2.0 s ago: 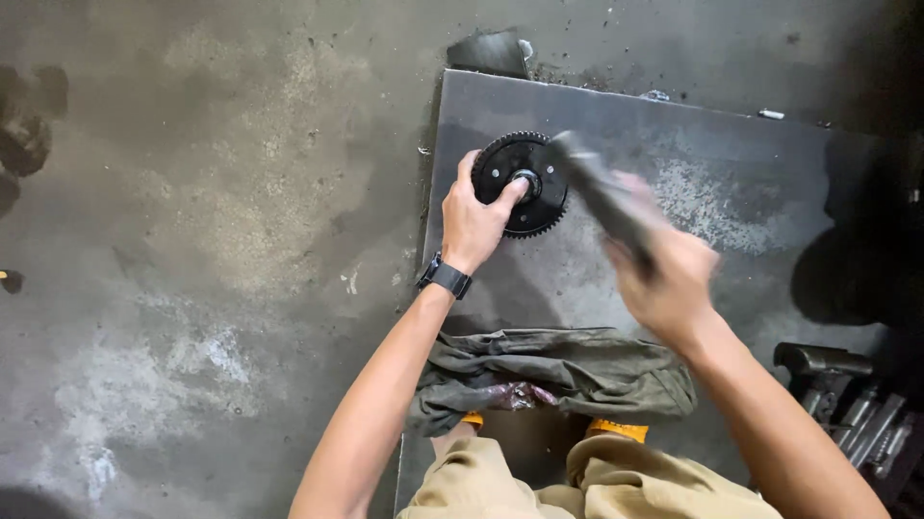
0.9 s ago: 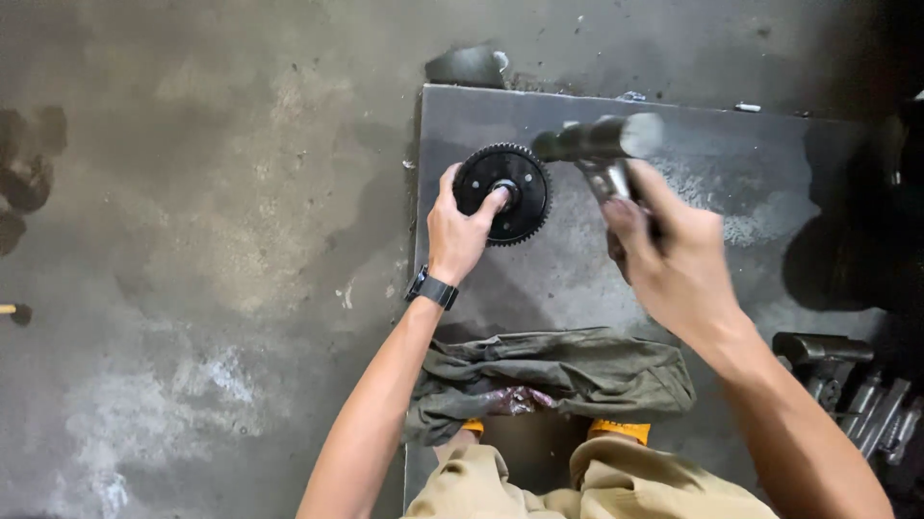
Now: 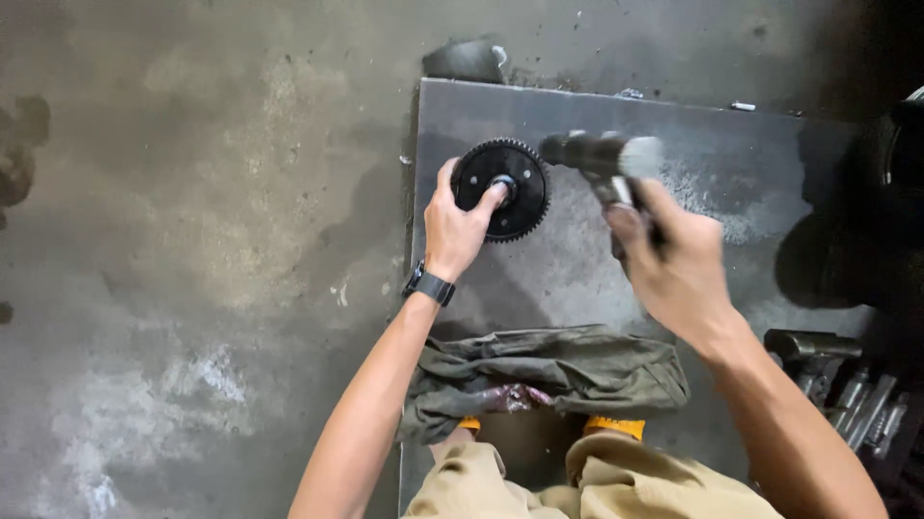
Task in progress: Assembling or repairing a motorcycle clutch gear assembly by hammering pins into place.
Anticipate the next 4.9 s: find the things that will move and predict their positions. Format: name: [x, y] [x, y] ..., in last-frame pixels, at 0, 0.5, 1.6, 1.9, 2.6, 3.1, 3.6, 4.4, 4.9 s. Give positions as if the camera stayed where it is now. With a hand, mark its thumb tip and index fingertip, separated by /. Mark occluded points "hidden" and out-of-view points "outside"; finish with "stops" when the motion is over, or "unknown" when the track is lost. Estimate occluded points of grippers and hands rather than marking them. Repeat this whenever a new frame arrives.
black toothed clutch gear assembly: [500, 189] [501, 195] [503, 190] [502, 196] [501, 197] [499, 189] [498, 191] [502, 218] [550, 240]
steel hammer with cylindrical head: [614, 185] [611, 185] [573, 209] [652, 223] [568, 194] [627, 177] [608, 223] [673, 251] [673, 251]
left hand: [499, 191]/[463, 161] [499, 191]/[462, 160] [501, 192]/[463, 160] [500, 192]/[462, 162] [499, 190]/[463, 160] [500, 190]/[463, 160] [498, 189]/[464, 163] [479, 226]/[478, 200] [500, 272]/[487, 237]
right hand: [617, 216]/[616, 184] [607, 225]/[605, 202] [593, 236]/[598, 207] [624, 245]/[623, 208] [578, 220]/[581, 192] [638, 215]/[632, 190] [613, 247]/[619, 212] [580, 272]/[597, 210] [607, 238]/[600, 195]

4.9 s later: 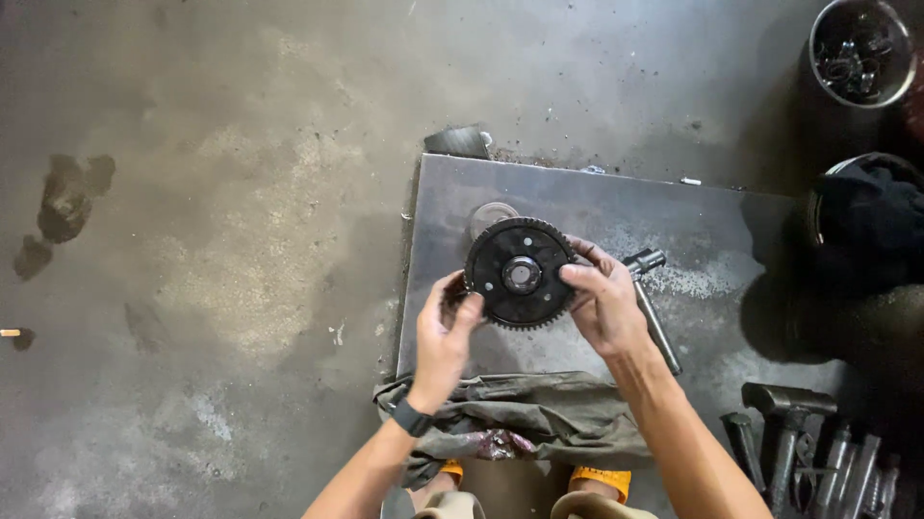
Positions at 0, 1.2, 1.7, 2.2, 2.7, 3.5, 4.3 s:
black toothed clutch gear assembly: [520, 272] [487, 248] [481, 239] [482, 234] [481, 243] stops
steel hammer with cylindrical head: [642, 298] [642, 298] [642, 298] [642, 298] [642, 298] [642, 298] [646, 277]
left hand: [476, 296]/[468, 270] [484, 249]/[461, 226] [482, 237]/[460, 216] [482, 233]/[452, 203] [482, 243]/[453, 209] [484, 236]/[452, 204] [483, 243]/[449, 211]
right hand: [567, 270]/[563, 238] [521, 245]/[526, 229] [520, 232]/[519, 221] [516, 224]/[519, 216] [507, 233]/[518, 227] [516, 226]/[516, 226] [641, 295]/[645, 293]

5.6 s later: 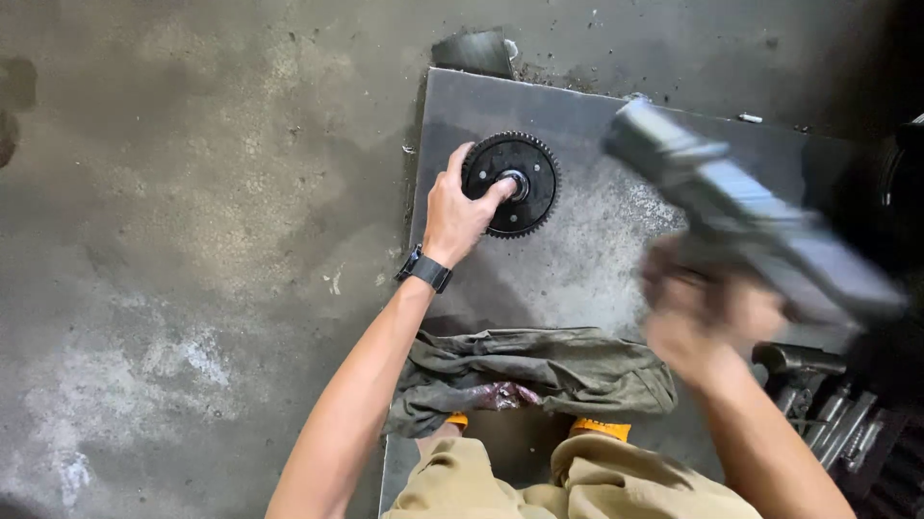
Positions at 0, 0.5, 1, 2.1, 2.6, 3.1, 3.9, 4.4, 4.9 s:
steel hammer with cylindrical head: [729, 238] [668, 219] [603, 213] [642, 171] [667, 172] [600, 202] [586, 202] [593, 191] [603, 195]
right hand: [655, 247]/[670, 211] [609, 235]/[618, 211] [609, 248]/[621, 213] [646, 223]/[659, 164] [658, 226]/[667, 170] [598, 236]/[613, 211] [598, 235]/[608, 197] [604, 229]/[614, 181] [612, 233]/[623, 199]

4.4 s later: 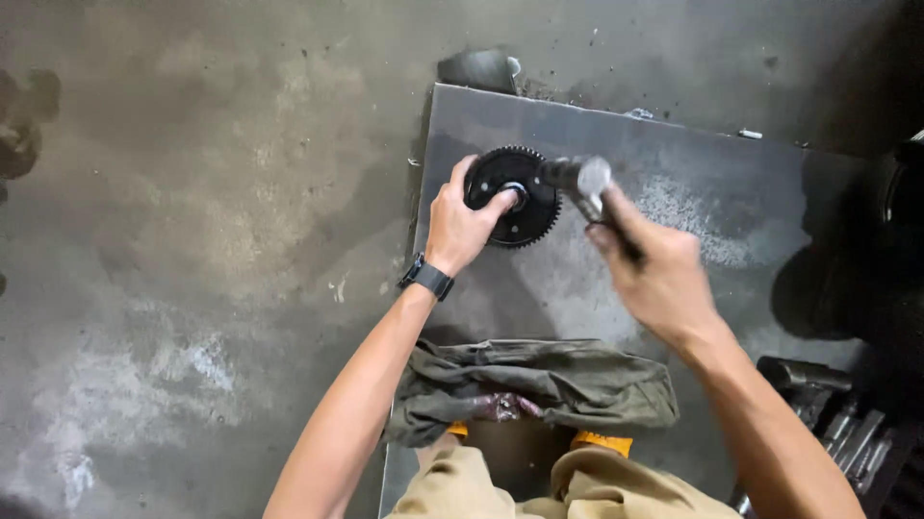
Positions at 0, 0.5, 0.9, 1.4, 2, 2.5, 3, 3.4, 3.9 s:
steel hammer with cylindrical head: [592, 199] [602, 203] [581, 200] [594, 198] [635, 206] [611, 220] [652, 188] [623, 188] [636, 202]
right hand: [602, 236]/[613, 189] [611, 240]/[621, 207] [592, 234]/[600, 190] [605, 237]/[616, 187] [629, 251]/[639, 225] [610, 262]/[621, 211] [648, 234]/[658, 187] [616, 236]/[626, 190] [628, 246]/[637, 217]

